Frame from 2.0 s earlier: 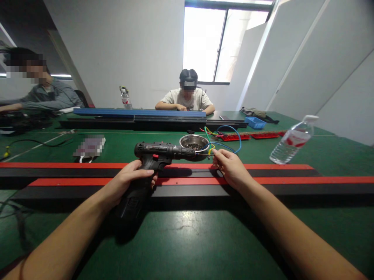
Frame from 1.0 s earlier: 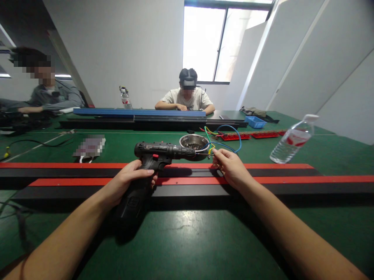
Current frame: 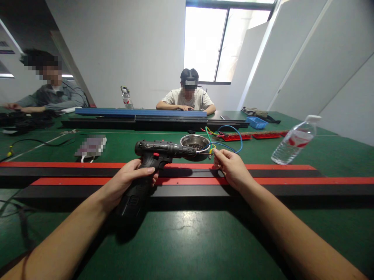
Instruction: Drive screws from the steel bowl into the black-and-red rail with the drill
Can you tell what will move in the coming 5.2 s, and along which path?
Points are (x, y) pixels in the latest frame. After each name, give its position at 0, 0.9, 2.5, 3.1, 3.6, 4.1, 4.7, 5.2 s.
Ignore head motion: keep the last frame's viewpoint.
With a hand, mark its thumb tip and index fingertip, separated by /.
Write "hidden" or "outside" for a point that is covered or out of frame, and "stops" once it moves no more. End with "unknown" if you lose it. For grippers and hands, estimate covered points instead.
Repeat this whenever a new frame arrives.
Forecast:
black cordless drill: (150, 167) (149, 167) (160, 125) (163, 123) (161, 120) (151, 139) (140, 161) (146, 161)
small dark screw: (213, 153) (212, 153) (177, 183) (177, 182) (185, 181) (199, 164) hidden hidden
left hand: (158, 169)/(155, 167) (157, 169)/(155, 167) (151, 136)/(143, 116) (167, 132)/(148, 114) (162, 136)/(146, 117) unknown
right hand: (212, 148)/(217, 161) (213, 149)/(216, 158) (185, 203)/(179, 175) (184, 202)/(179, 173) (187, 190)/(182, 179) (199, 163)/(197, 169) (195, 158)/(198, 168) (195, 147)/(196, 144)

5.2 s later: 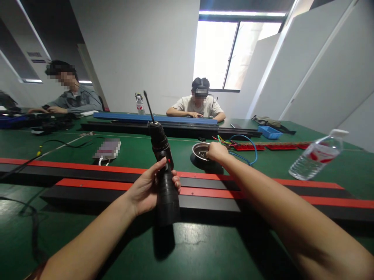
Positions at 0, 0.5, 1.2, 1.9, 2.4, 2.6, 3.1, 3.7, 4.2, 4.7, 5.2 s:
black cordless drill: (164, 170) (165, 170) (160, 162) (150, 163) (157, 175) stops
small dark screw: hidden hidden hidden (220, 164) (227, 166) (228, 166) (228, 168) (227, 168) stops
left hand: (167, 159)/(173, 170) (167, 159)/(172, 169) (163, 161)/(169, 165) (155, 176)/(155, 169) (166, 186)/(160, 175) stops

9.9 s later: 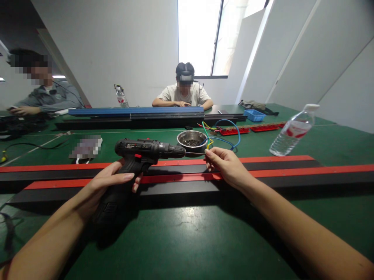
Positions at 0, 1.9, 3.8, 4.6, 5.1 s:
black cordless drill: (132, 167) (131, 122) (101, 144) (131, 165) (135, 165)
small dark screw: (205, 153) (172, 180) (176, 180) (206, 150) hidden
left hand: (137, 177)/(138, 169) (124, 148)/(118, 131) (98, 164)/(99, 140) (144, 163)/(141, 165) (144, 167)/(144, 162)
right hand: (205, 152)/(207, 162) (174, 205)/(174, 170) (180, 186)/(178, 179) (207, 149)/(209, 158) (196, 145)/(198, 147)

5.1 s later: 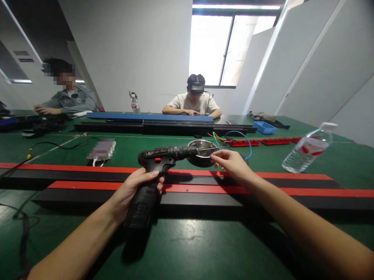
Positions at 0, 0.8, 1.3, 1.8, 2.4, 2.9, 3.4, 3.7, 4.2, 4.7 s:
left hand: (161, 176)/(161, 171) (153, 173)/(158, 173) (153, 172)/(158, 173) (154, 173)/(157, 173) (155, 175)/(160, 173) (156, 178)/(158, 173) (159, 182)/(159, 176) stops
right hand: (209, 156)/(210, 158) (203, 149)/(205, 148) unknown

